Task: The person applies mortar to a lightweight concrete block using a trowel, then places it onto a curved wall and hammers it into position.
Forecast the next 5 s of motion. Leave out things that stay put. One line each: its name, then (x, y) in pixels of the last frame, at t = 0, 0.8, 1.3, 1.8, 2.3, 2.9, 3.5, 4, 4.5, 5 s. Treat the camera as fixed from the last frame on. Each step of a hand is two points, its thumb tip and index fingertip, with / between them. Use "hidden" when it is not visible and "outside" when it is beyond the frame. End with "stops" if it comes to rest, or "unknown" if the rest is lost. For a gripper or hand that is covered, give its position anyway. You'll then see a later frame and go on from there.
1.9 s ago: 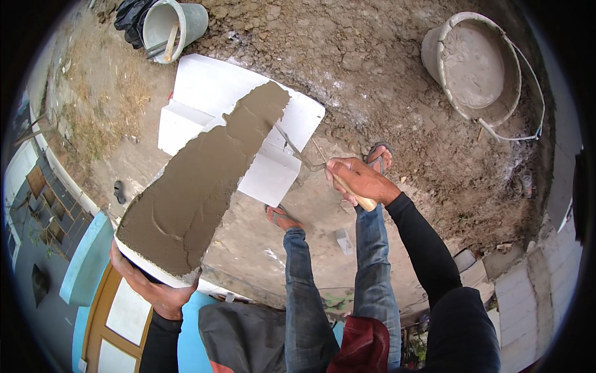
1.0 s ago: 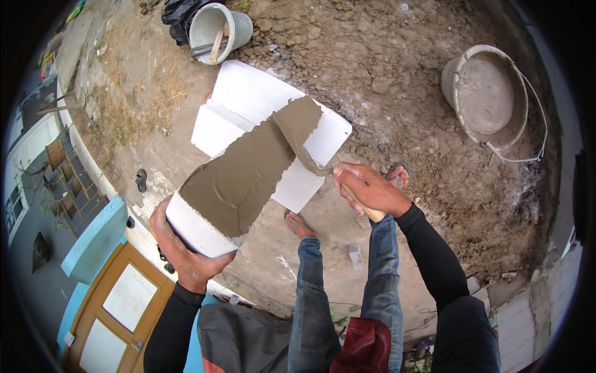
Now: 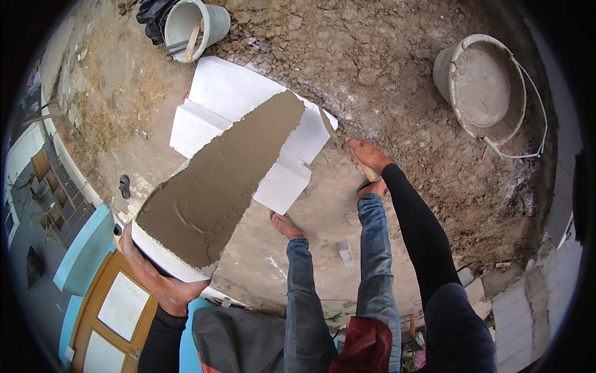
long white concrete block: (219, 186) (222, 196) (233, 188) (246, 165) (252, 156) (331, 193) (489, 272) stops
wooden-handled trowel: (345, 146) (467, 183) (476, 157) (451, 103) (466, 137) (532, 231) (517, 262) (537, 236) stops
left hand: (207, 261)/(130, 220) (208, 242)/(145, 208) (205, 236)/(144, 204) (193, 232)/(139, 202) (185, 226)/(130, 197) (233, 221)/(158, 215) (469, 294)/(477, 272) (492, 294)/(505, 275) unknown
right hand: (344, 138)/(348, 151) (458, 216)/(469, 201) (470, 173)/(481, 168) (461, 114)/(463, 116) (463, 155)/(446, 155) (521, 253)/(506, 254) (512, 274)/(507, 264) (532, 246)/(528, 239) stops

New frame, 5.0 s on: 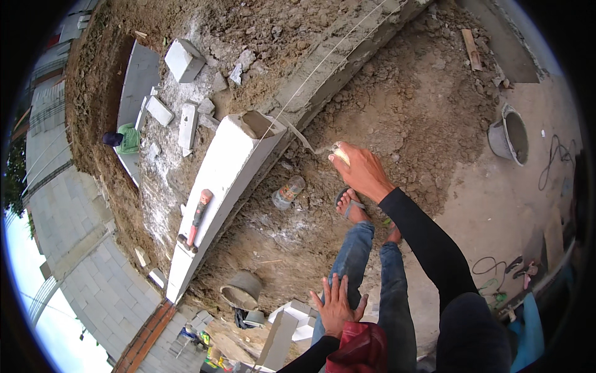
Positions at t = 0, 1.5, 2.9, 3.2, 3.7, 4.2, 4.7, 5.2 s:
wooden-handled trowel: (312, 149) (288, 132) (315, 167) (279, 138) (300, 138) (370, 248) (372, 292) (253, 301)
left hand: (366, 297)/(343, 276) (363, 289)/(342, 267) (362, 290)/(341, 269) (362, 291)/(342, 271) (367, 293)/(347, 272) (378, 297)/(358, 283) (342, 341)/(335, 339) (339, 363)/(341, 361)
right hand: (333, 159)/(338, 148) (309, 136)/(318, 130) (333, 171)/(336, 154) (304, 153)/(307, 137) (318, 160)/(326, 147) (371, 239)/(376, 223) (393, 274)/(398, 263) (267, 293)/(267, 281)

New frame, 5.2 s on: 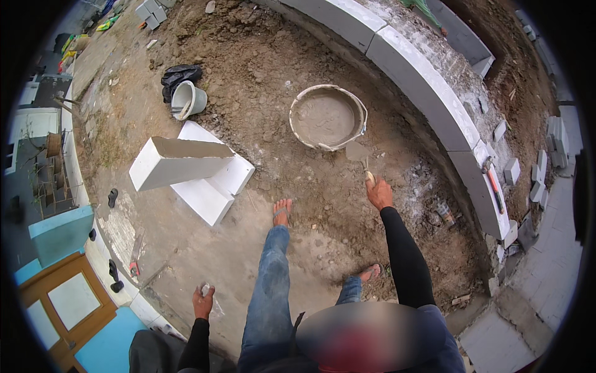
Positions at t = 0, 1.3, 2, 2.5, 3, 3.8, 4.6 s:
long white concrete block: (179, 162) (198, 166) (348, 274) (436, 316) (479, 332) (514, 267) (498, 249)
wooden-handled trowel: (363, 162) (343, 151) stops
left hand: (212, 288)/(203, 284) (179, 192)/(167, 162) (364, 345)/(343, 309) (482, 326)/(461, 318) (511, 304)/(500, 293) (511, 256)/(524, 241) (496, 235)/(507, 223)
right hand: (367, 180)/(375, 178) (334, 344)/(341, 349) (328, 315)/(364, 311) (427, 343)/(448, 339) (480, 354)/(495, 339) (519, 292)/(529, 276) (503, 272)/(513, 257)

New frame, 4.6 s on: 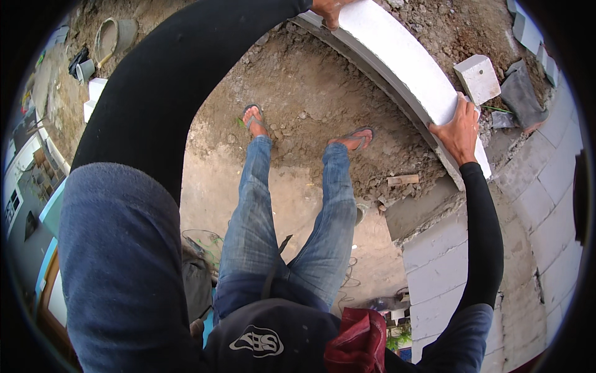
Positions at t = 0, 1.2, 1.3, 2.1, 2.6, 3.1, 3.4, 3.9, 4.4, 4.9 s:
long white concrete block: (410, 70) (434, 94) (434, 93) (400, 74) (408, 78) (414, 81) (414, 81) (424, 92) stops
red-handled hammer: outside outside outside outside outside outside (258, 32) (389, 182) (409, 137) (410, 137)
left hand: (336, 21)/outside (257, 110)/(251, 107) (256, 109)/(250, 108) (318, 30)/outside (227, 163)/(209, 138) (204, 200)/(194, 185) (229, 77)/(232, 40) (313, 18)/outside (312, 15)/outside (310, 17)/outside
right hand: (437, 125)/(461, 94) (427, 117)/(453, 91) (426, 116)/(452, 90) (420, 121)/(446, 94) (360, 53)/(403, 26) outside (257, 87)/(267, 90) (381, 177)/(375, 167) (406, 132)/(401, 121) (404, 127)/(400, 115)

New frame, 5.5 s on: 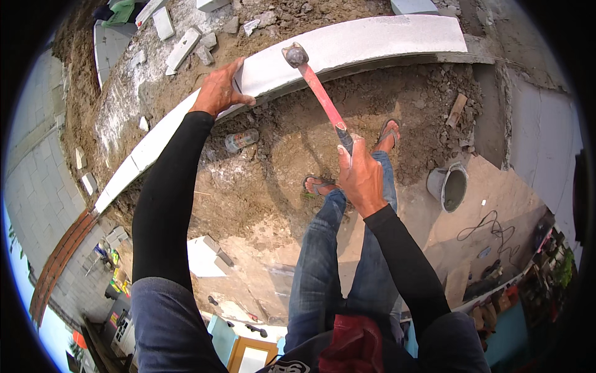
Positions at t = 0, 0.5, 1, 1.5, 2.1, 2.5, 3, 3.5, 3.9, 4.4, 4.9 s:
long white concrete block: (359, 45) (351, 50) (345, 51) (338, 54) (319, 54) (347, 47) (343, 47) (343, 48) (374, 40) (372, 43) (369, 46)
red-handled hammer: (323, 100) (297, 91) hidden hidden (298, 8) (300, 86) (300, 90) (311, 90) (396, 49) (461, 67) hidden
left hand: (251, 102)/(242, 57) (255, 98)/(246, 57) (255, 98)/(247, 58) (253, 93)/(242, 54) (251, 78)/(237, 50) (257, 77)/(247, 60) (254, 80)/(245, 58) (251, 82)/(243, 62) (284, 72)/(262, 41) (290, 43)/(262, 45) (289, 44)/(262, 44)
right hand: (343, 148)/(354, 140) (331, 130)/(342, 119) (333, 22)/(337, 11) (316, 10)/outside (322, 23)/(330, 7) (337, 122)/(341, 106) (340, 128)/(344, 109) (350, 125)/(352, 105) (419, 112)/(427, 94) (469, 110)/(474, 103) (448, 50)/(447, 40)

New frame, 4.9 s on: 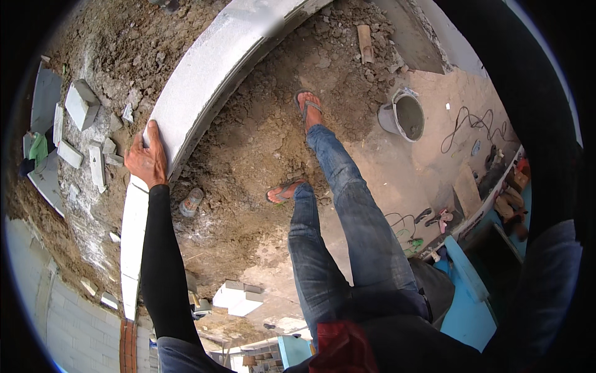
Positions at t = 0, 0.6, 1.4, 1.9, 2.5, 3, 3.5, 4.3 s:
long white concrete block: (219, 65) (212, 73) (220, 62) (205, 82) (222, 54) (220, 57) (221, 58) (201, 88)
red-handled hammer: hidden hidden hidden (315, 40) (247, 77) (301, 38) (251, 92) (245, 95)
left hand: (155, 122)/(140, 133) (156, 122)/(140, 131) (159, 122)/(141, 131) (156, 119)/(141, 128) (155, 122)/(139, 132) (156, 123)/(142, 135) (154, 123)/(143, 132) (153, 169)/(137, 159)
right hand: (290, 8)/outside (291, 108)/(305, 93) (288, 98)/(294, 84) (338, 69)/(342, 53) (306, 118)/(313, 95) (333, 90)/(344, 74) (302, 127)/(308, 107) (297, 128)/(295, 107)

